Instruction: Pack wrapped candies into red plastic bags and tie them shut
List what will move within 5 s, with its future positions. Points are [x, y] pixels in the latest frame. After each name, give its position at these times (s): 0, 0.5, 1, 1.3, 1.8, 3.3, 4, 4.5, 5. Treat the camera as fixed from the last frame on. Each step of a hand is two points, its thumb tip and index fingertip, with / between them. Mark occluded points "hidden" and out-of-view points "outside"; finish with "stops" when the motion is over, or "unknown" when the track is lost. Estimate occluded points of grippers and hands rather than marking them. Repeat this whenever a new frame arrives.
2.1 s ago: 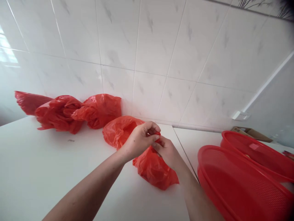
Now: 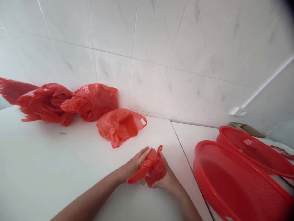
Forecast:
red plastic bag: hidden [149, 166] [150, 166] [153, 167] [155, 167] [22, 158] stops
red plastic bag: [120, 126] [120, 126] [120, 126] [120, 126] [120, 126] [120, 126] [121, 127] [129, 132] [153, 141]

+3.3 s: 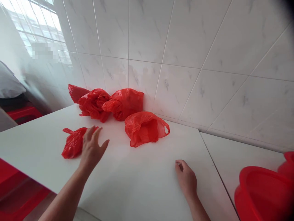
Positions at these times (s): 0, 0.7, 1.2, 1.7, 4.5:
red plastic bag: [145, 128] [146, 130] [154, 136] [179, 151] [177, 174]
left hand: [108, 139]/[103, 128] [135, 119]/[135, 114] [148, 131]/[149, 128] [157, 130]/[156, 125] [166, 161]/[178, 148]
right hand: [176, 164]/[175, 163] [152, 149]/[152, 142] [168, 162]/[163, 156] [201, 165]/[199, 165] unknown

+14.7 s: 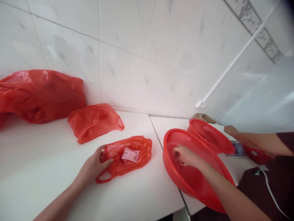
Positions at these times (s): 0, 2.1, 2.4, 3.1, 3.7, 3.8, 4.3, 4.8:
red plastic bag: [126, 157] [127, 157] [127, 157] [124, 157] [126, 157] [125, 157] [126, 157] [126, 142]
red and white candy packet: [180, 162] [122, 186] [122, 186] [122, 186] [134, 175] [138, 159] [134, 150] hidden
dark red foil candy: [177, 154] [131, 147] [131, 147] [131, 147] [131, 147] [131, 147] [131, 147] hidden
small red wrapped candy: hidden hidden [172, 145] [124, 152] [122, 152] [122, 152] [122, 152] hidden
left hand: [111, 158]/[108, 147] [110, 159]/[108, 146] [111, 159]/[108, 146] [110, 160]/[108, 147] [110, 160]/[108, 147] [110, 160]/[108, 147] [111, 161]/[108, 146] [99, 133]/[94, 124]

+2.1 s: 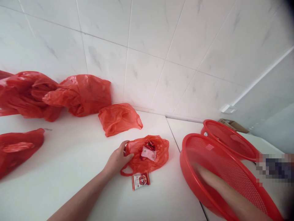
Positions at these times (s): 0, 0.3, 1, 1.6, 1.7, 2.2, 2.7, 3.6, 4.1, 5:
red plastic bag: [146, 155] [146, 155] [144, 154] [145, 154] [145, 154] [146, 154] [147, 140] [142, 140] [146, 145] [144, 163]
red and white candy packet: [141, 180] [141, 180] [141, 180] [152, 173] [156, 158] [152, 149] hidden hidden hidden hidden
small red wrapped candy: hidden [194, 150] [143, 149] [142, 149] [142, 149] [142, 149] hidden hidden hidden hidden
left hand: [132, 154]/[130, 142] [132, 153]/[129, 142] [132, 154]/[129, 142] [131, 154]/[129, 142] [131, 154]/[129, 142] [133, 156]/[129, 141] [126, 129]/[121, 120] [110, 107]/[112, 101] [123, 107]/[123, 90] [148, 146]/[151, 137]

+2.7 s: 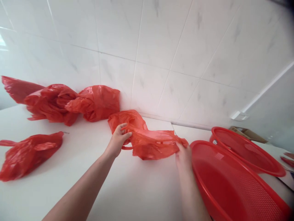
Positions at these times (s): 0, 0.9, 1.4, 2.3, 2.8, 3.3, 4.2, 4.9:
red plastic bag: [153, 145] [148, 143] [152, 148] [149, 165] [152, 166] [151, 165] [149, 166] [146, 157]
left hand: [133, 133]/[128, 125] [120, 113]/[122, 108] [131, 113]/[132, 99] [153, 149]/[156, 140] [151, 144]/[150, 146] [150, 145]/[148, 146] [150, 177]/[151, 147] [144, 162]/[140, 139]
right hand: [175, 141]/[176, 138] [188, 141]/[190, 144] [196, 135]/[196, 138] [151, 139]/[151, 145] [161, 144]/[156, 146] [159, 145]/[155, 139] [147, 165]/[147, 156] [150, 155]/[150, 146]

